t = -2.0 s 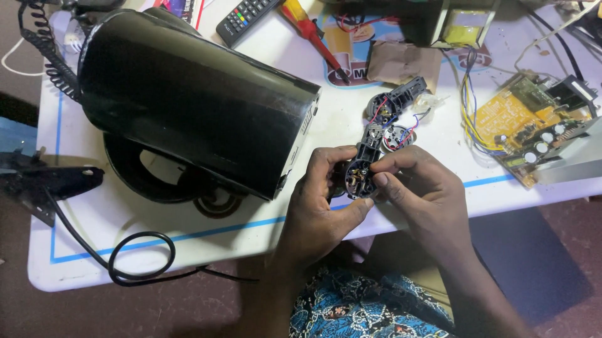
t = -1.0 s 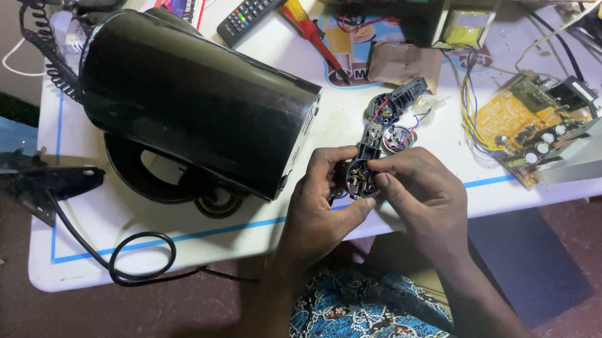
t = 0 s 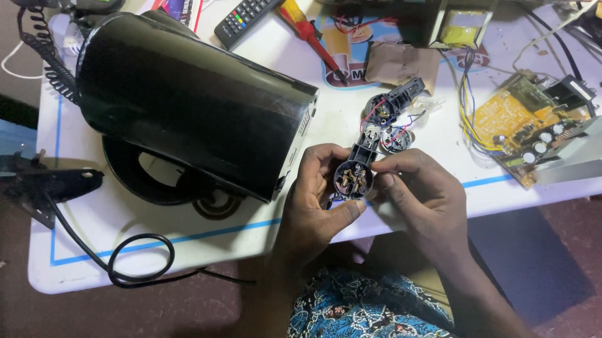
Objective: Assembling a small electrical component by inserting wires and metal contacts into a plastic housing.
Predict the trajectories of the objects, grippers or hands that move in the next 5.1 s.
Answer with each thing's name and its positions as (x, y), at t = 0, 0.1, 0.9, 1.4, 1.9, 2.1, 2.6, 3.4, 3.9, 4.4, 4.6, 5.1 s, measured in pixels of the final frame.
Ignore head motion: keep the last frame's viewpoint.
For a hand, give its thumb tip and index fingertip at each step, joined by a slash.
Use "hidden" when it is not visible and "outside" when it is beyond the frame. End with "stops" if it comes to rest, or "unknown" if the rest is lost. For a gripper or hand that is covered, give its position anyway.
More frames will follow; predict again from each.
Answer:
left hand: (361, 206)/(348, 157) (362, 206)/(349, 156) (364, 200)/(350, 158) (365, 200)/(352, 156) (369, 199)/(351, 156) (365, 202)/(351, 155) (366, 204)/(356, 163) (351, 193)/(344, 177) (344, 192)/(340, 178) (350, 191)/(342, 175) (350, 189)/(345, 176) (351, 187)/(347, 169)
right hand: (384, 177)/(376, 167) (379, 179)/(370, 167) (367, 181)/(367, 165) (369, 180)/(371, 168) (370, 181)/(373, 169) (369, 180)/(373, 168) (370, 182)/(371, 171) (363, 193)/(369, 187) (359, 192)/(364, 186) (362, 188)/(368, 183) (367, 187)/(374, 187) (370, 192)/(373, 192)

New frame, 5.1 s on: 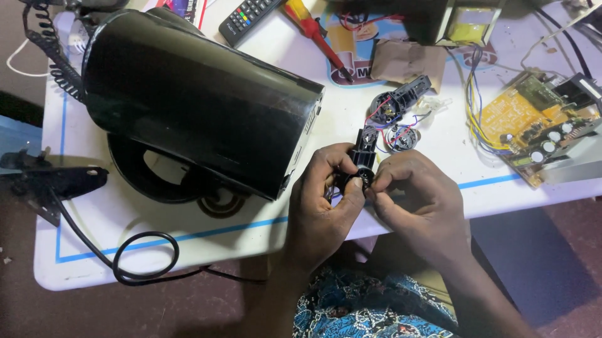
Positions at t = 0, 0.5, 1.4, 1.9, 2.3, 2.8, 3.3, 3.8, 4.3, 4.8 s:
black plastic kettle switch housing: (361, 161) (349, 167) (351, 174) (344, 193) (337, 201) (337, 198) (352, 181) (352, 176) (366, 152) (364, 155)
left hand: (355, 185)/(352, 168) (343, 188)/(336, 177) (344, 196)/(334, 185) (336, 216)/(329, 206) (329, 226)/(322, 213) (328, 222)/(322, 217) (342, 202)/(337, 191) (340, 196)/(338, 181) (362, 167)/(377, 152) (377, 170)/(381, 157)
right hand: (375, 191)/(378, 190) (422, 163)/(425, 158) (451, 163)/(473, 154) (433, 175)/(420, 172) (346, 173)/(340, 151) (359, 156)/(356, 157) (393, 172)/(372, 168) (392, 175)/(385, 165) (400, 164)/(394, 154) (388, 173)/(389, 164)

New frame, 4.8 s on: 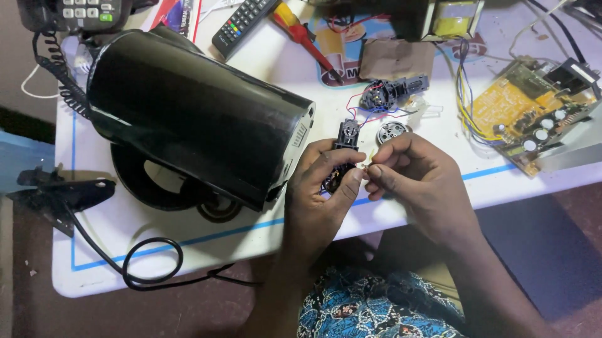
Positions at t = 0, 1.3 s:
black plastic kettle switch housing: (343, 154) (347, 129)
left hand: (357, 168)/(360, 155) (361, 160)/(361, 122)
right hand: (373, 171)/(374, 162) (401, 165)/(401, 156)

